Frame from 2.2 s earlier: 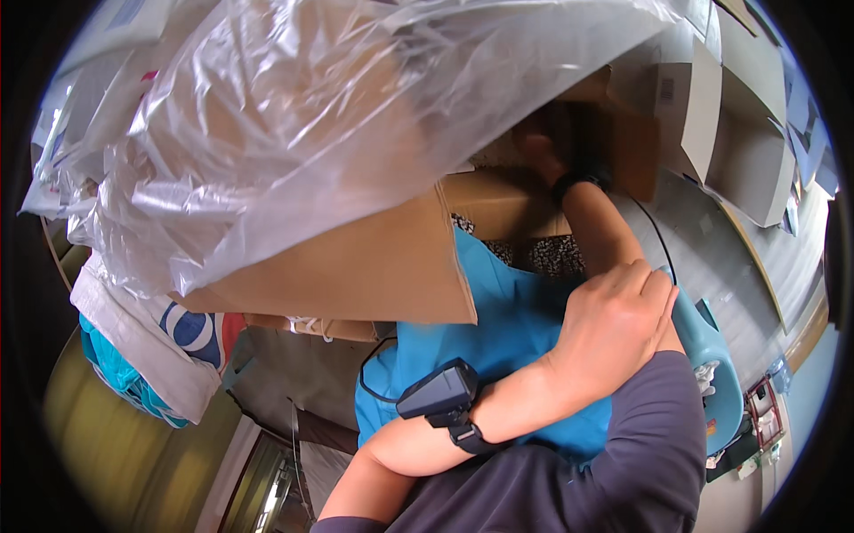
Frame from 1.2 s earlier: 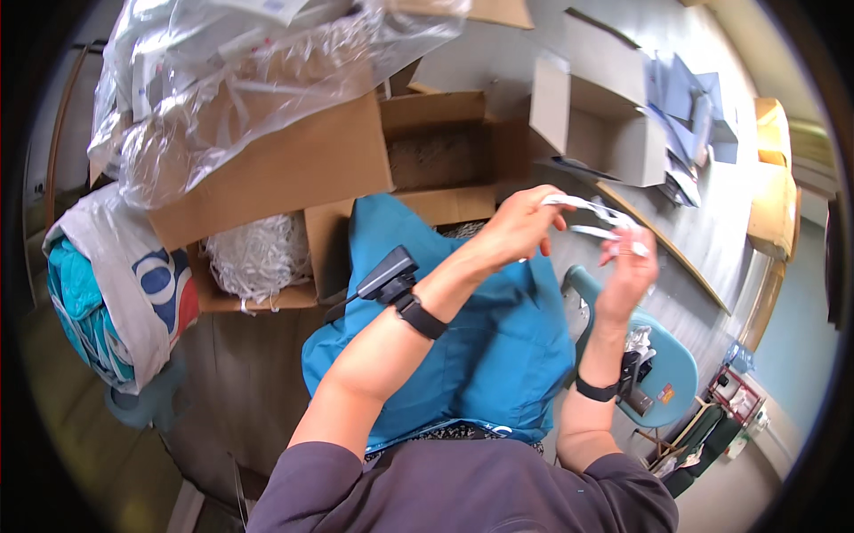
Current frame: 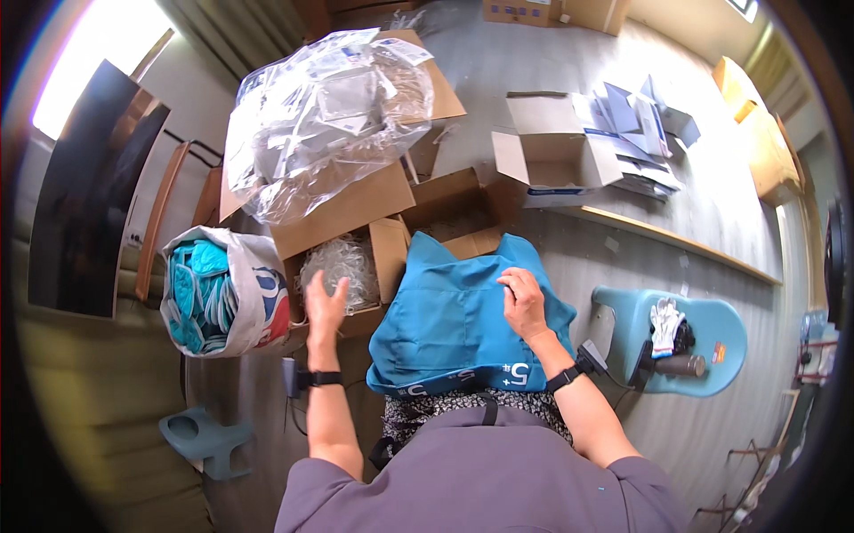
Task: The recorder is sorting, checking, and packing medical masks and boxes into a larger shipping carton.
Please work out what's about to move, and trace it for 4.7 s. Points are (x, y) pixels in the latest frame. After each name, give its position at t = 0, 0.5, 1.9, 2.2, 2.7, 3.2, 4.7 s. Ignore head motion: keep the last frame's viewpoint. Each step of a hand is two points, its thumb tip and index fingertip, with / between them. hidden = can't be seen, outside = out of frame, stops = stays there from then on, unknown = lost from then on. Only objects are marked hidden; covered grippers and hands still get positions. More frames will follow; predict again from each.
blue apron: (464, 320) (470, 314) (468, 336) (476, 339) (478, 334) (721, 282) (725, 358)
left hand: (349, 283)/(323, 271) (421, 316)/(387, 299) (371, 362)/(383, 359) (368, 385)/(372, 375) (374, 413)/(372, 368) (490, 416)/(496, 398) (458, 320)/(457, 296)
right hand: (509, 288)/(504, 283) (496, 309)/(501, 283) (585, 361)/(580, 362) (586, 388)/(584, 381) (477, 378)/(489, 324) (801, 314)/(804, 300) (680, 292)/(680, 289)

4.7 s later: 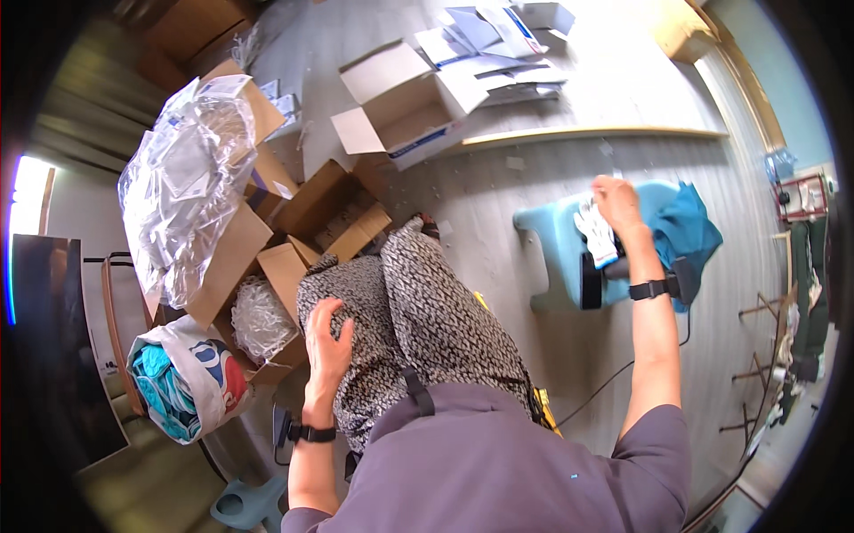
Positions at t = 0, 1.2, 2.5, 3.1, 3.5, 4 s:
white and blue mask box: (404, 113) (355, 152) (368, 268) (354, 245) (358, 253) (364, 180)
left hand: (349, 325)/(337, 303) (327, 250)/(320, 229) (363, 304)/(361, 294) (357, 302)/(349, 293) (359, 307)/(353, 308) (357, 207)/(363, 207)
right hand: (592, 190)/(590, 187) (379, 213)/(366, 212) (434, 342)/(402, 312) (418, 313)/(396, 288) (424, 320)/(397, 290) (453, 278)/(427, 226)

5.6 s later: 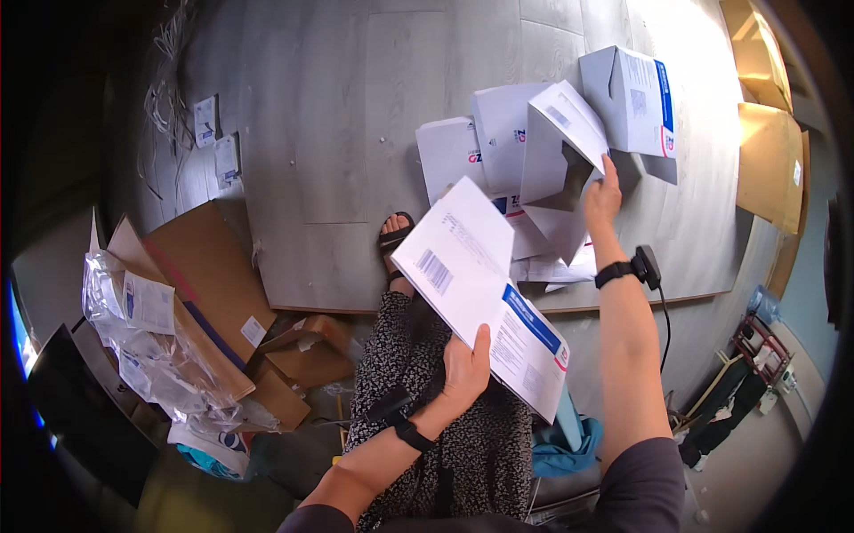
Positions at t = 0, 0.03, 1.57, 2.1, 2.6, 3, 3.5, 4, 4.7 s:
white and blue mask box: (483, 296) (479, 294) (491, 224) (497, 233) (516, 247) (565, 227) (574, 203) (574, 203) hidden
white and blue mask box: (563, 160) (568, 159) (447, 237) (466, 283) (490, 290) (550, 269) (562, 254) (562, 254) hidden
white and blue mask box: (631, 107) (631, 107) (631, 107) (631, 107) (631, 107) (631, 107) (631, 107) (633, 106) (530, 172)
left hand: (487, 328)/(486, 321) (482, 323)/(482, 316) (493, 338)/(484, 326) (423, 212)/(375, 196) (466, 220)/(426, 191) (527, 247)/(515, 211) (528, 350)/(529, 333) (528, 311)/(529, 299) (491, 216)/(476, 191)
right hand: (592, 180)/(600, 152) (604, 182)/(610, 155) (538, 252)/(542, 240) (527, 260)/(533, 258) (538, 274)/(533, 270) (577, 258)/(573, 279) (663, 140)/(640, 158) (640, 152)/(640, 148) (612, 283)/(595, 264)

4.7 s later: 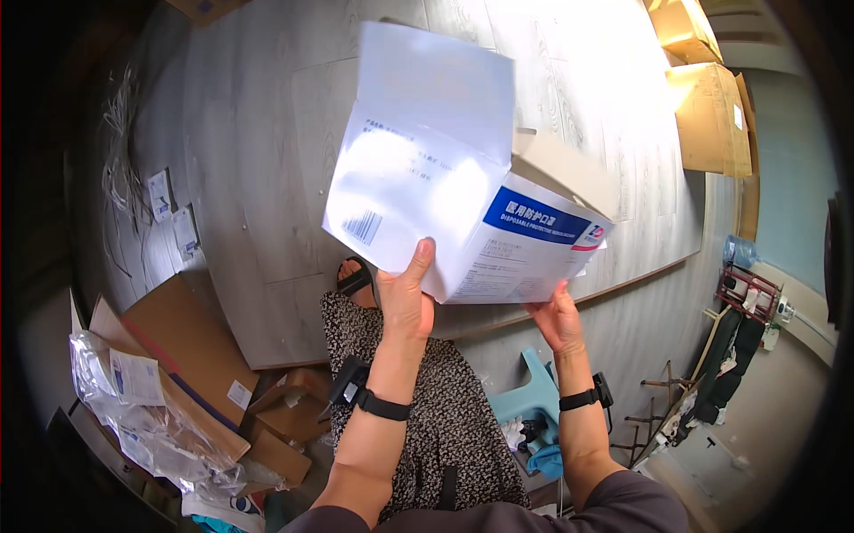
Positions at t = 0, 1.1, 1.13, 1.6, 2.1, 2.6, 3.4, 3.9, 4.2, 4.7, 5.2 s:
white and blue mask box: (460, 193) (519, 225) (517, 225) (508, 232) (507, 217) stops
left hand: (427, 243)/(411, 223) (481, 328)/(486, 323) (481, 330)/(486, 324) (485, 328)/(490, 324) (478, 320)/(484, 314) (290, 383)/(296, 370) unknown
right hand: (567, 279)/(547, 265) (541, 254)/(547, 260) (538, 256)/(545, 263) (508, 277)/(493, 240) (510, 253)/(504, 235) (552, 334)/(551, 312) (563, 289)/(562, 280) unknown

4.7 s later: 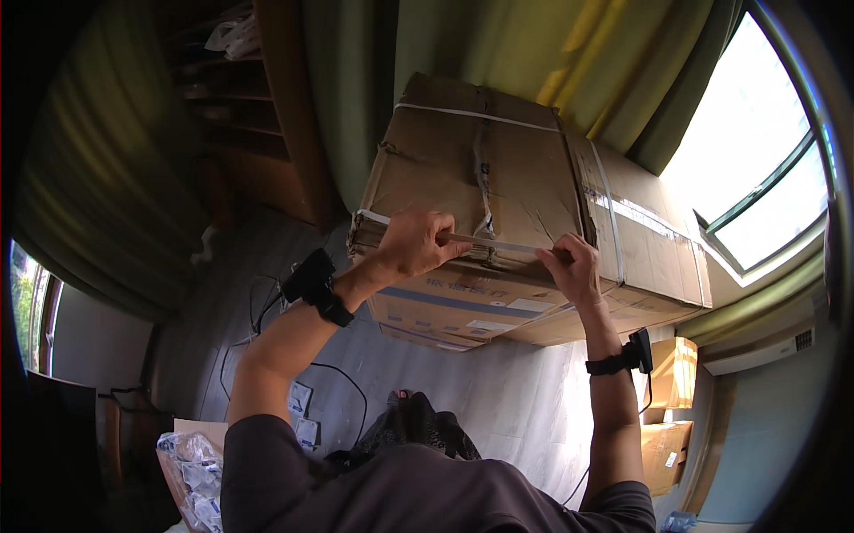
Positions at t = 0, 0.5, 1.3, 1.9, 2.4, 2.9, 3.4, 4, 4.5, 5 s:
large brown shipping carton: (470, 207) (463, 228) (424, 331) (419, 392) (374, 460) (407, 442) (403, 464) (399, 471) (406, 453) (403, 506)
white packing strap: (487, 244) (483, 286) (449, 362) (409, 485) (392, 532) (403, 505) (400, 504) (398, 504) (400, 518) outside
left hand: (470, 249)/(442, 244) (449, 269)/(416, 285) (410, 354)/(370, 372) (381, 461)/(369, 461) (371, 515)/(367, 518) (389, 497)/(382, 486) (380, 495)/(383, 484) (376, 496)/(381, 483) (383, 502)/(382, 493) outside
right hand: (540, 250)/(559, 255) (526, 297)/(548, 306) (498, 386)/(516, 378) (446, 487)/(460, 486) (416, 525)/(423, 523) (431, 503)/(437, 490) (428, 497)/(432, 480) (424, 498)/(429, 482) (430, 509)/(431, 497) outside

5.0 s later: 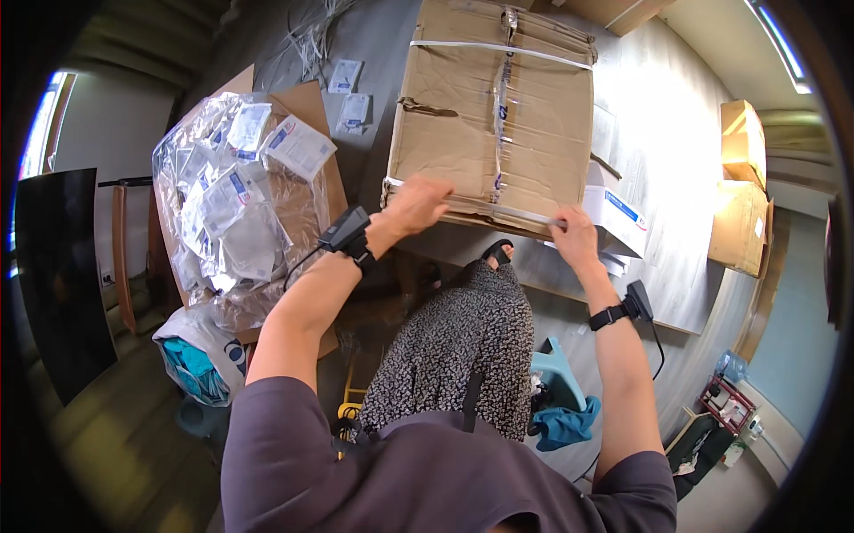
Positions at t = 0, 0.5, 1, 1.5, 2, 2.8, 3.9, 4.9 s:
large brown shipping carton: (496, 117) (497, 130) (496, 137) (495, 134) (505, 118) (502, 117) (498, 108) (504, 117)
white packing strap: (491, 208) (491, 211) (507, 205) (485, 224) (430, 261) (315, 153) (315, 153) hidden
white packing strap: (502, 48) (502, 48) (502, 48) (502, 48) (502, 48) (502, 48) (495, 24) (517, 34)
left hand: (446, 205)/(442, 192) (398, 200)/(402, 179) (390, 205)/(398, 176) (389, 204)/(392, 177) (342, 237)/(348, 206) (426, 129)/(396, 110) (427, 136)/(394, 114) (415, 145)/(383, 124)
right hand: (553, 226)/(557, 221) (573, 248)/(580, 238) (575, 247)/(585, 235) (518, 287)/(526, 281) (497, 272)/(499, 260) (502, 85)/(506, 76) (548, 44)/(543, 23) (609, 74)/(610, 64)

